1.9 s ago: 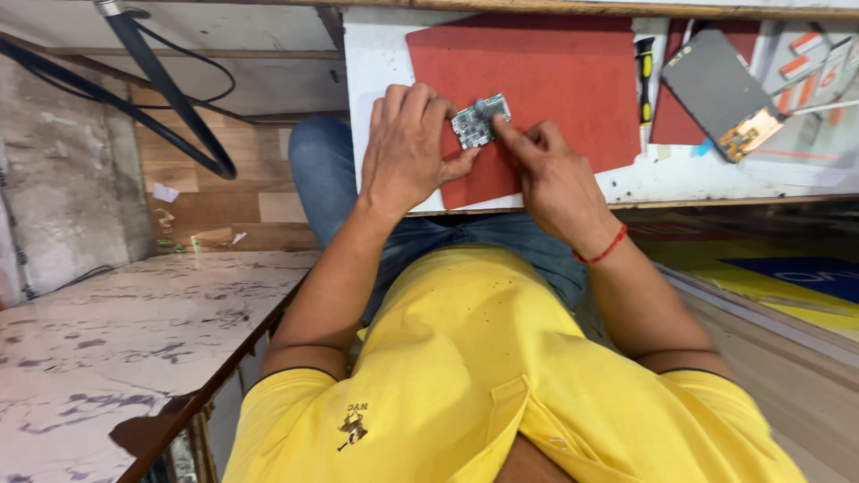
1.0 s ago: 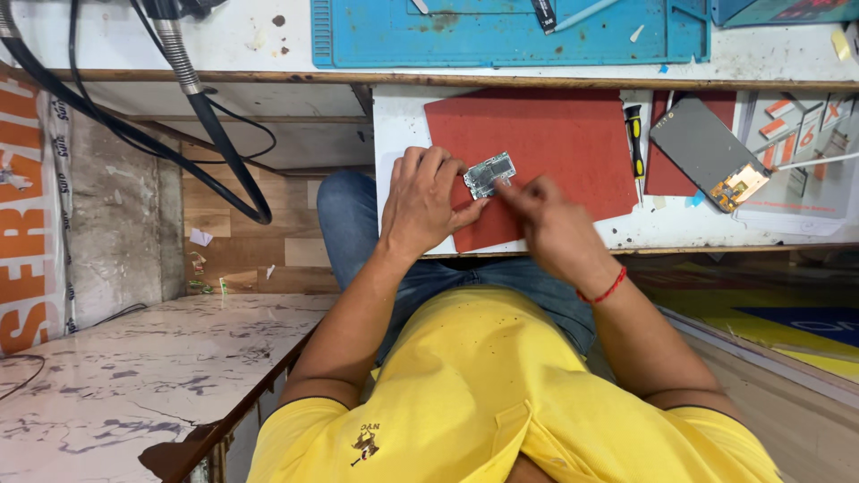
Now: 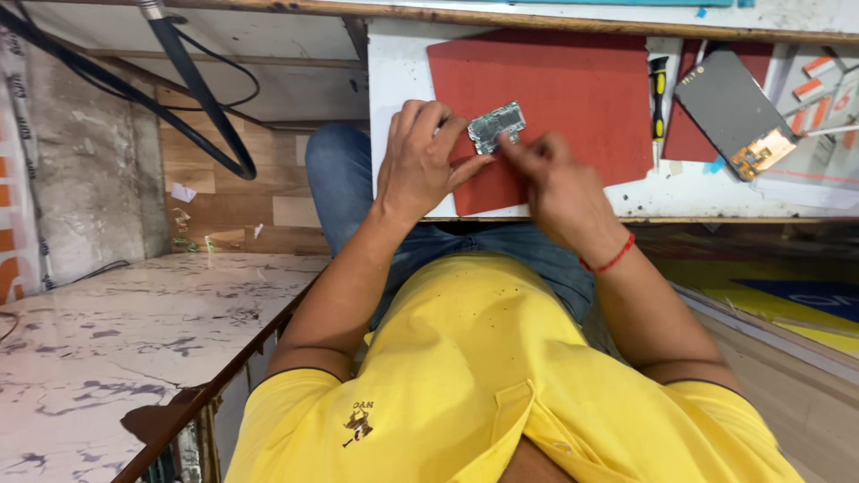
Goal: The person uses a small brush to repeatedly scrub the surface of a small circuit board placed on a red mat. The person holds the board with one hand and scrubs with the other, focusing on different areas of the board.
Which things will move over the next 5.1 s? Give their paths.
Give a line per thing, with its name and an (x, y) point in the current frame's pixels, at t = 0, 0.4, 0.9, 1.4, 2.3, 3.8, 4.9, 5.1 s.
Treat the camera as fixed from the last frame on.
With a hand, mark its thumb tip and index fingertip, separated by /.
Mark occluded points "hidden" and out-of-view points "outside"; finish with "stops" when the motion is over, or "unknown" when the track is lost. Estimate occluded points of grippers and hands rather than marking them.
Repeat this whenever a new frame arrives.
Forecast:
small green circuit board: (495, 127) (490, 124) (488, 123) (485, 121) (492, 120) (488, 124) (491, 104) (486, 115)
small cleaning brush: (497, 133) (514, 101) (513, 96) (511, 95) (496, 120) (501, 116) (493, 114) (509, 93)
left hand: (485, 159)/(463, 121) (484, 159)/(462, 119) (483, 159)/(461, 119) (481, 156)/(457, 118) (483, 152)/(462, 112) (480, 157)/(458, 117) (476, 147)/(459, 104) (482, 150)/(458, 106)
right hand: (538, 176)/(502, 135) (548, 150)/(525, 111) (543, 146)/(523, 108) (540, 152)/(520, 109) (536, 167)/(506, 121) (540, 163)/(510, 125) (536, 166)/(504, 125) (547, 149)/(514, 98)

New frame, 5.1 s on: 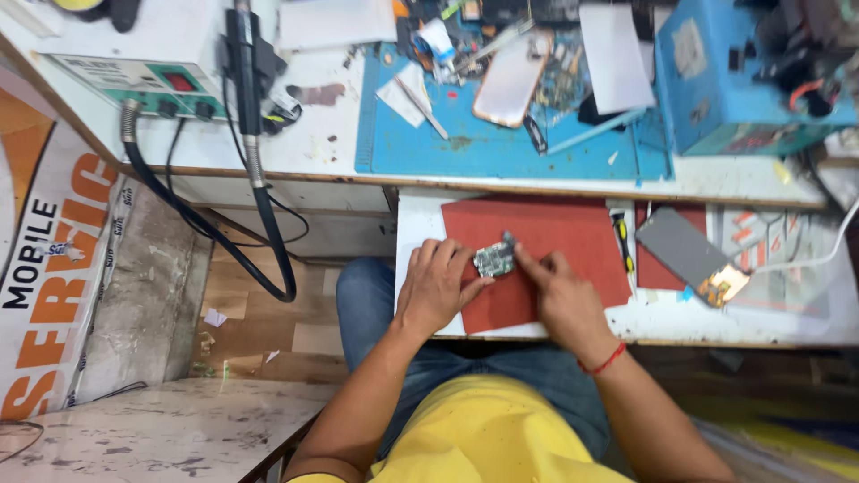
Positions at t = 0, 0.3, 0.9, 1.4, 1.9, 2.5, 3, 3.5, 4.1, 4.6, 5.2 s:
small cleaning brush: (511, 243) (495, 267) (501, 267) (500, 270) (504, 271) (510, 254) (512, 255) (507, 252) (488, 277) (486, 268) (491, 279)
right hand: (545, 286)/(515, 247) (532, 304)/(502, 270) (532, 298)/(506, 269) (530, 301)/(504, 269) (539, 303)/(508, 269) (539, 297)/(519, 263) (538, 296)/(521, 264) (534, 293)/(514, 260) (527, 307)/(495, 279) (523, 300)/(498, 273) (535, 305)/(499, 277)

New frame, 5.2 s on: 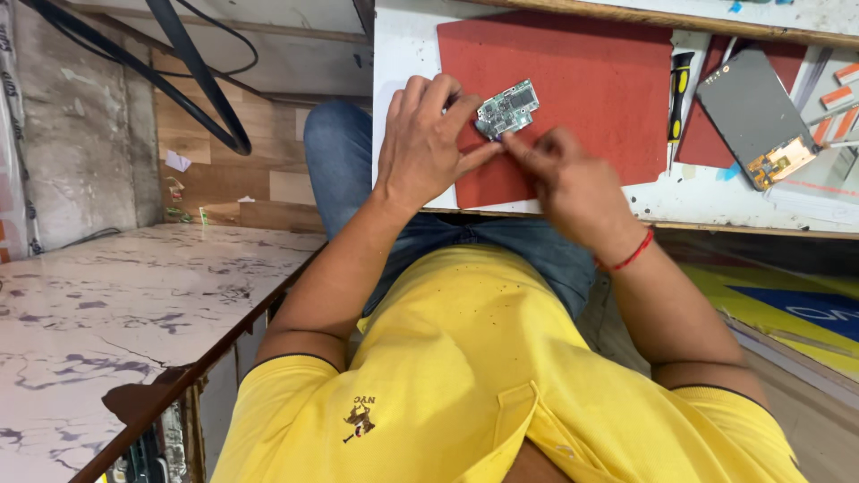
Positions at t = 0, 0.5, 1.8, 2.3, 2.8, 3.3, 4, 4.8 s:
small green circuit board: (507, 109) (503, 111) (494, 101) (493, 101) (497, 93) (495, 107) (498, 111) (501, 111)
small cleaning brush: (495, 131) (496, 121) (516, 74) (518, 81) (517, 67) (515, 86) (518, 87) (523, 86)
left hand: (497, 150)/(474, 99) (490, 146)/(465, 101) (485, 136)/(467, 100) (482, 136)/(463, 100) (483, 135)/(462, 94) (485, 143)/(464, 104) stops
right hand: (549, 166)/(507, 128) (528, 164)/(504, 122) (546, 132)/(523, 88) (556, 141)/(530, 92) (558, 145)/(527, 91) (548, 141)/(527, 94) (549, 145)/(528, 101) (553, 167)/(522, 121)

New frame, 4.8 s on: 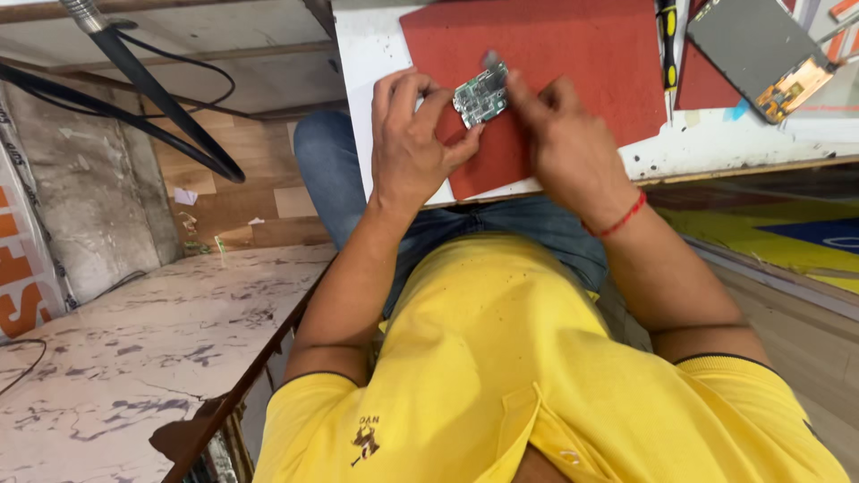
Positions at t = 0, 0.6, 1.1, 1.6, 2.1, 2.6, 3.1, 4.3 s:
small cleaning brush: (501, 68) (502, 100) (493, 94) (486, 91) (484, 103) (472, 111) (469, 114) (492, 73)
left hand: (472, 134)/(451, 100) (472, 122)/(448, 88) (468, 124)/(446, 87) (462, 128)/(442, 94) (465, 137)/(440, 95) (462, 137)/(443, 100) (464, 138)/(438, 95) (471, 144)/(449, 79)
right hand: (541, 149)/(503, 105) (536, 134)/(507, 80) (538, 149)/(509, 96) (533, 144)/(492, 99) (533, 145)/(497, 101) (518, 151)/(488, 112) (524, 142)/(485, 100) (529, 140)/(498, 99)

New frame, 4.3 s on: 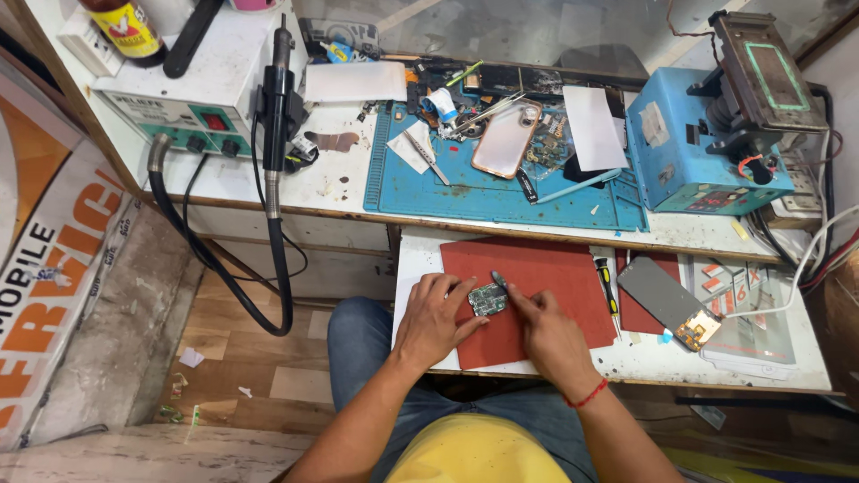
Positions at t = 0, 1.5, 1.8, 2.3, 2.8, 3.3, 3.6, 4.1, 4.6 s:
small cleaning brush: (501, 282) (506, 280) (494, 296) (486, 299) (481, 300) (493, 300) (500, 278) (505, 286) (497, 291)
left hand: (483, 324)/(473, 281) (484, 324)/(466, 296) (486, 319)/(468, 287) (482, 316)/(469, 280) (479, 316)/(467, 285) stops

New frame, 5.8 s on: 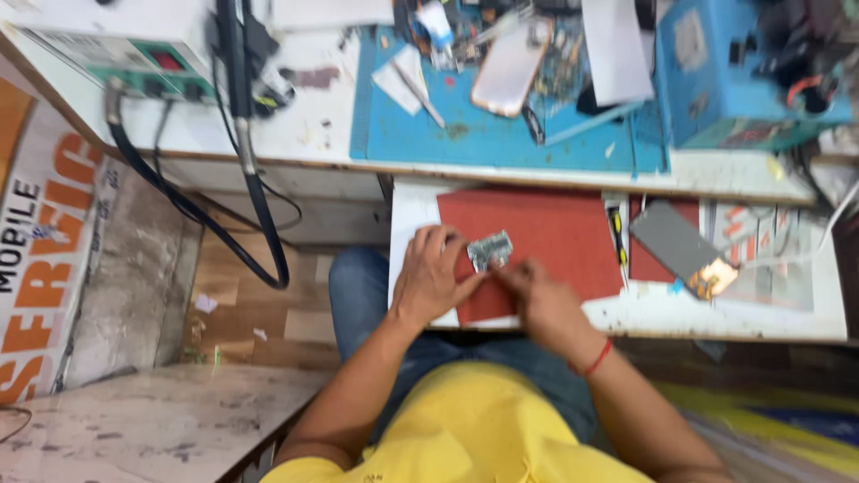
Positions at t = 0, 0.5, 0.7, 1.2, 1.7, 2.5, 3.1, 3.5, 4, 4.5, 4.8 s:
small cleaning brush: (489, 259) (499, 244) (502, 230) (503, 229) (505, 231) (499, 237) (484, 255) (501, 230) (501, 244) (501, 239) (485, 257)

